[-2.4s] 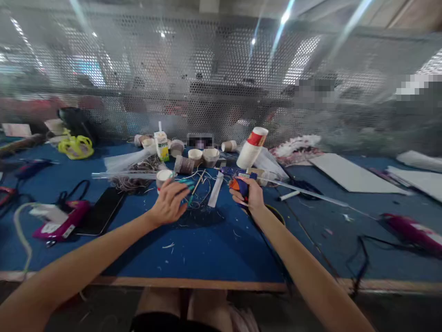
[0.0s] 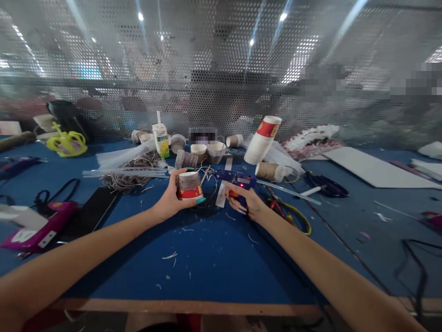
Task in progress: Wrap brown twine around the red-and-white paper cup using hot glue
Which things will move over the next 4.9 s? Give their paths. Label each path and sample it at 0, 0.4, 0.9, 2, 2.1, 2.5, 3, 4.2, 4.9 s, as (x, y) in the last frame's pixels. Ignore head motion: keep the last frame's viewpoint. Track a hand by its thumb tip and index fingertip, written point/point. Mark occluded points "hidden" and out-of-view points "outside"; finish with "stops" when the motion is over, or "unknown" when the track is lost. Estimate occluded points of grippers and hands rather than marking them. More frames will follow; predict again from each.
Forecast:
red-and-white paper cup partly wrapped in twine: (190, 186) (189, 184) (190, 183) (192, 188) (192, 188) (192, 189) (192, 189) (187, 183) (167, 169)
blue hot glue gun: (236, 182) (237, 181) (237, 181) (233, 193) (233, 193) (232, 194) (232, 194) (240, 187) (243, 190)
left hand: (198, 201)/(186, 172) (199, 201)/(183, 171) (197, 197)/(182, 171) (197, 208)/(189, 173) (197, 209)/(189, 173) (197, 209)/(190, 173) (197, 208)/(190, 173) (195, 200)/(180, 162) (181, 175)/(149, 152)
right hand: (228, 184)/(228, 196) (226, 185)/(227, 195) (228, 183)/(228, 193) (215, 199)/(223, 210) (216, 200)/(223, 209) (215, 202)/(225, 209) (220, 203)/(227, 210) (230, 192)/(239, 199) (231, 186)/(233, 179)

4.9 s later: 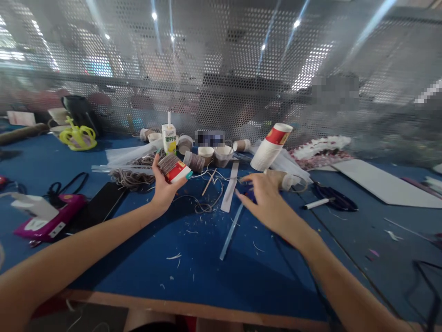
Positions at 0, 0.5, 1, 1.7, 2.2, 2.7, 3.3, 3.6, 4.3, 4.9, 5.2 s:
red-and-white paper cup partly wrapped in twine: (174, 170) (175, 170) (176, 170) (183, 174) (193, 184) (201, 195) (204, 200) (203, 209) (194, 209) stops
length of brown twine: (205, 205) (200, 202) (210, 203) (219, 199) (227, 195) (224, 196) (226, 191) (229, 186) (224, 187) (228, 184) (238, 181)
left hand: (187, 176)/(158, 152) (189, 177)/(162, 154) (189, 178)/(164, 155) (192, 183)/(176, 167) (197, 195)/(186, 173) (202, 210)/(199, 180) (202, 216)/(198, 182) (201, 212)/(200, 181) (202, 179)/(209, 161) (227, 199)/(236, 161) (230, 186)/(244, 167)
right hand: (237, 191)/(239, 184) (201, 198)/(196, 192) (205, 187)/(202, 195) (221, 185)/(215, 187) (239, 181)/(245, 192) (230, 178)/(231, 192) (236, 175)/(238, 187) (235, 175)/(231, 182) (227, 175)/(222, 182) (230, 176)/(225, 185) (240, 170)/(235, 182)

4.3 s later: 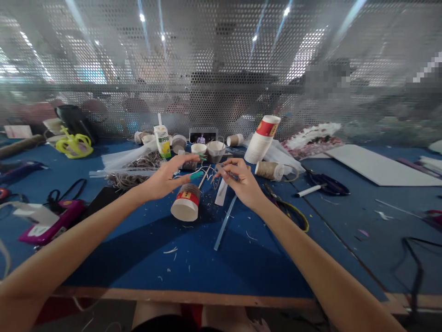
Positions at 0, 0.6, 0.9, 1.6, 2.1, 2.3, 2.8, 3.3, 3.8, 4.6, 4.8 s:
red-and-white paper cup partly wrapped in twine: (186, 203) (186, 203) (186, 203) (186, 203) (186, 203) (186, 203) (190, 204) (198, 207) stops
length of brown twine: (216, 182) (219, 178) (228, 175) (218, 200) (230, 199) (235, 198) (230, 199) (221, 212) (219, 210) (223, 215) (225, 216)
left hand: (193, 175)/(199, 157) (218, 192)/(224, 156) (220, 180)/(233, 160) (219, 184)/(221, 164) (217, 183)/(220, 164) (194, 153)/(196, 145) (189, 213)/(188, 180) (200, 224)/(195, 180) (195, 227)/(187, 191) (195, 226)/(193, 191) (195, 225)/(194, 191)
right hand: (217, 170)/(214, 177) (220, 170)/(216, 179) (229, 164)/(226, 176) (225, 169)/(220, 174) (215, 181)/(217, 193) (222, 169)/(222, 188) (218, 173)/(223, 192) (204, 193)/(213, 211) stops

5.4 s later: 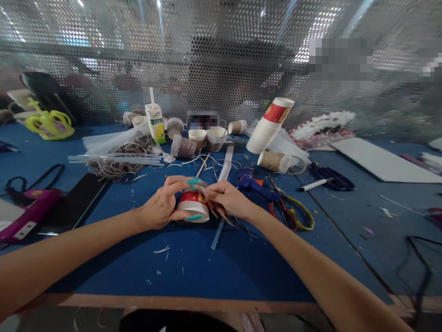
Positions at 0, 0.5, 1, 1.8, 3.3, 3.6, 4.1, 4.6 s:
red-and-white paper cup partly wrapped in twine: (193, 204) (193, 203) (193, 203) (194, 201) (193, 195) stops
length of brown twine: (225, 213) (226, 214) (227, 214) (227, 214) (212, 198) (214, 200) hidden hidden
left hand: (190, 218)/(191, 182) (190, 218)/(193, 182) (191, 216)/(197, 185) (191, 218)/(190, 179) (191, 209)/(194, 177) (191, 209)/(192, 175) (191, 205)/(193, 177) (191, 202)/(192, 176)
right hand: (198, 189)/(211, 207) (202, 190)/(212, 207) (202, 191)/(212, 206) (205, 190)/(212, 206) (195, 207)/(210, 186) (196, 209)/(208, 187) (199, 201)/(208, 185) (197, 205)/(207, 187)

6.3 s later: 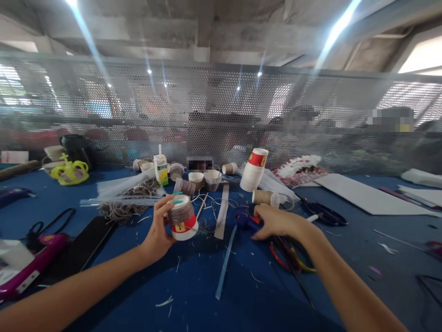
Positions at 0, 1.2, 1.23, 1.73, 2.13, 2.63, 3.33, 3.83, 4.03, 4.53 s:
blue hot glue gun: (247, 220) (228, 228) (228, 228) (227, 228) (228, 228) (229, 226) (233, 222) (234, 218) (230, 214) (230, 223)
length of brown twine: (201, 228) (194, 248) (194, 248) (194, 247) (194, 246) (192, 244) stops
left hand: (187, 227)/(173, 204) (189, 247)/(178, 203) (189, 247)/(178, 203) (189, 244)/(181, 204) (188, 241)/(182, 204) (188, 238)/(179, 204) (187, 238)/(175, 204) (188, 238)/(173, 203) (188, 235)/(175, 201) (185, 230)/(180, 198)
right hand: (252, 229)/(251, 217) (215, 234)/(219, 247) (216, 234)/(217, 245) (215, 236)/(220, 244) (215, 240)/(218, 248) (219, 239)/(221, 248) (222, 232)/(225, 244) (224, 227)/(227, 236) (223, 217)/(233, 220) (234, 223)/(226, 201)

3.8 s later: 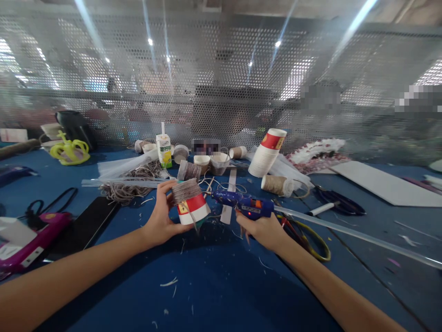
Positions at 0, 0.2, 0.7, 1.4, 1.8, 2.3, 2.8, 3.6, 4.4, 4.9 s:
length of brown twine: (198, 226) (199, 226) (197, 228) (201, 223) (204, 222) (207, 224) (211, 226) hidden hidden hidden
left hand: (195, 222)/(179, 186) (195, 220)/(182, 183) (192, 214)/(187, 181) (193, 215)/(184, 182) (193, 219)/(185, 184) (194, 223)/(187, 183) (196, 229)/(191, 188) (197, 226)/(196, 188) (195, 224)/(196, 189) (195, 223)/(198, 192)
right hand: (233, 213)/(236, 222) (233, 203)/(243, 206) (246, 210)/(238, 186) (229, 240)/(225, 238) (235, 224)/(233, 219) (243, 213)/(241, 203) (234, 232)/(227, 227) (226, 241)/(217, 240) (230, 236)/(227, 241) (228, 244)/(219, 238)

